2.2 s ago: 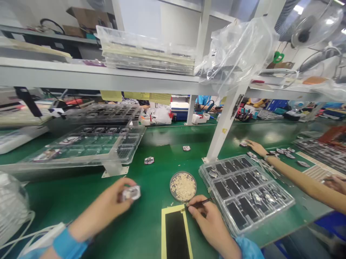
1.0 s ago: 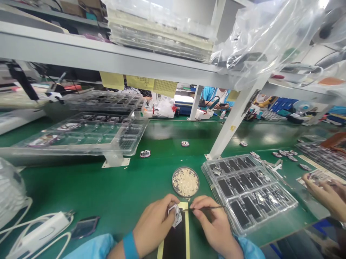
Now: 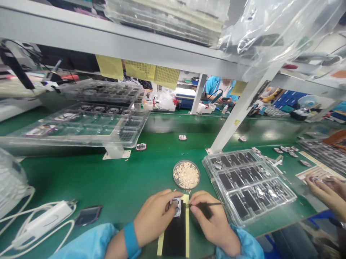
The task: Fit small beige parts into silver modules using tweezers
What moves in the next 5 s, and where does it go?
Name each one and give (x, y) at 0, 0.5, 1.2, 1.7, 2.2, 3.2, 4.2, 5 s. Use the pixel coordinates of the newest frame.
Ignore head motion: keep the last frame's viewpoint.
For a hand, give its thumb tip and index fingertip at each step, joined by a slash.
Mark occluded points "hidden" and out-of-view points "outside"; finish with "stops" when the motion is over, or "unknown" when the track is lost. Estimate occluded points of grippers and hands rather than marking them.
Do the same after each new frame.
black tweezers: (204, 204) (202, 207) (215, 210) (216, 178) (216, 159) (196, 189) hidden (193, 190)
silver module with purple rim: (176, 206) (176, 207) (180, 198) (177, 198) (172, 195) (176, 190) (176, 191) (177, 193)
left hand: (173, 204)/(185, 196) (174, 201)/(186, 194) (179, 195)/(181, 189) (180, 200)/(176, 190) (178, 190)/(176, 188) (179, 200)/(177, 181) (177, 198)/(178, 183) (182, 202)/(180, 186)
right hand: (194, 205)/(192, 206) (192, 209)/(190, 209) (202, 202)/(204, 204) (248, 174)/(240, 179) (218, 162)/(219, 163) (184, 191)/(184, 198) unknown

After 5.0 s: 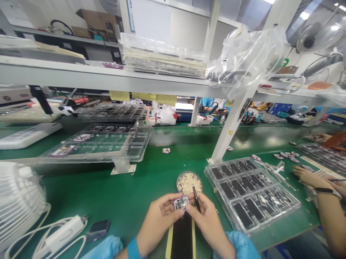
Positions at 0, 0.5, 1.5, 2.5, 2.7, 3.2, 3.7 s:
black tweezers: (196, 199) (196, 200) (194, 200) (189, 205) stops
left hand: (186, 211)/(184, 196) (187, 213)/(184, 199) (182, 210)/(184, 204) (177, 207)/(183, 202) stops
right hand: (186, 204)/(187, 200) (185, 204)/(187, 201) (182, 204)/(182, 208) (182, 206)/(180, 207) (182, 205)/(179, 206) (182, 205)/(179, 204) (180, 207)/(184, 208)

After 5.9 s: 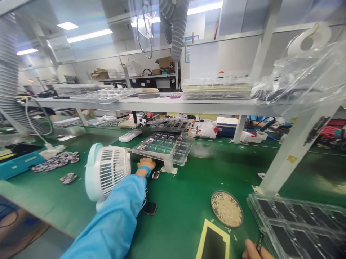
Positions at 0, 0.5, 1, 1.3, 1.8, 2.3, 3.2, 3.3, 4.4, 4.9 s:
black tweezers: hidden hidden hidden (248, 243) (250, 238) (252, 241) (243, 241) (244, 243) outside outside
silver module with purple rim: hidden hidden hidden (200, 181) (213, 214) (215, 212) (214, 215) (214, 215) (223, 213) (221, 214)
left hand: (158, 163)/(155, 161) (165, 172)/(159, 168) (191, 162)/(188, 158) (198, 187)/(200, 176) (209, 238)/(219, 223) (215, 226)/(219, 226) (215, 225)/(220, 222) (215, 225)/(220, 222) (217, 224)/(211, 215) (213, 212)/(215, 217)

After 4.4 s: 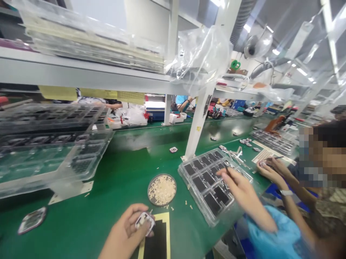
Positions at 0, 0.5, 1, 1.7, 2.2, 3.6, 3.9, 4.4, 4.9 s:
black tweezers: (229, 175) (239, 185) (169, 206) (165, 208) (166, 209) (165, 212) (168, 213) (163, 216) (162, 212)
silver module with purple rim: (145, 222) (146, 226) (150, 217) (150, 217) (151, 218) (149, 223) stops
left hand: (153, 219)/(148, 212) (146, 211)/(152, 212) (155, 226)/(154, 203) (155, 226)/(155, 204) (154, 223)/(156, 206) (154, 223)/(155, 227) (152, 223)/(154, 228) (152, 221)/(153, 229) (154, 217)/(152, 225)
right hand: (223, 177)/(219, 182) (230, 187)/(234, 185) (161, 215)/(162, 216) (157, 213)/(160, 223) (155, 214)/(161, 221) (152, 224)/(155, 218) (157, 218)/(158, 220) (159, 216)/(158, 220) (156, 220)/(153, 216)

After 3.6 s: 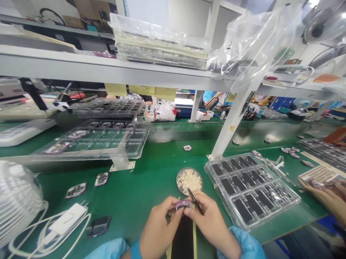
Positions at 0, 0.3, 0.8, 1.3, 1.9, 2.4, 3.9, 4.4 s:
black tweezers: (195, 201) (197, 202) (191, 204) (191, 200) (202, 197) (211, 199) (206, 203) (207, 198)
silver module with purple rim: (183, 205) (180, 206) (179, 205) (180, 204) (173, 200) (116, 174) stops
silver module with purple rim: (187, 147) (187, 147) (187, 147) (187, 147) (187, 147) (187, 147) (184, 210) (184, 209)
left hand: (184, 207)/(184, 211) (181, 207)/(183, 212) (181, 205)/(181, 212) (184, 202)/(181, 208) (169, 195)/(171, 200) (155, 179)/(155, 167) (180, 210)/(186, 208) (180, 211)/(186, 208)
right hand: (183, 208)/(185, 203) (188, 204)/(188, 205) (188, 203)/(187, 206) (185, 205)/(183, 201) (197, 198)/(194, 200) (206, 204)/(207, 214) (196, 205)/(196, 206) (195, 200)/(195, 202)

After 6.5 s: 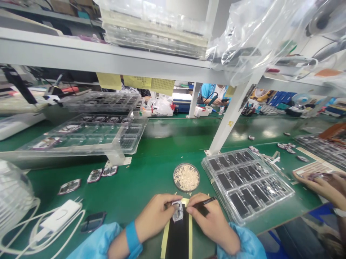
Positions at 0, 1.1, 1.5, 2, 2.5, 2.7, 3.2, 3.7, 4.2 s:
black tweezers: (202, 203) hidden hidden (193, 198) (192, 193) stops
silver module with purple rim: (177, 211) (172, 198) (173, 202) (179, 197) stops
left hand: (176, 206)/(185, 199) (179, 194)/(176, 194) (177, 188)/(177, 197) (181, 203)/(181, 188) (180, 207)/(181, 188) (180, 205)/(181, 186) (178, 201)/(181, 185) (183, 203)/(183, 188) (182, 204)/(182, 189)
right hand: (189, 206)/(189, 208) (257, 164)/(259, 165) (260, 165)/(263, 166) (184, 206)/(184, 208) (183, 194)/(187, 206) (183, 193)/(187, 206) (182, 192)/(186, 206) (181, 198)/(184, 193) (181, 199)/(183, 193)

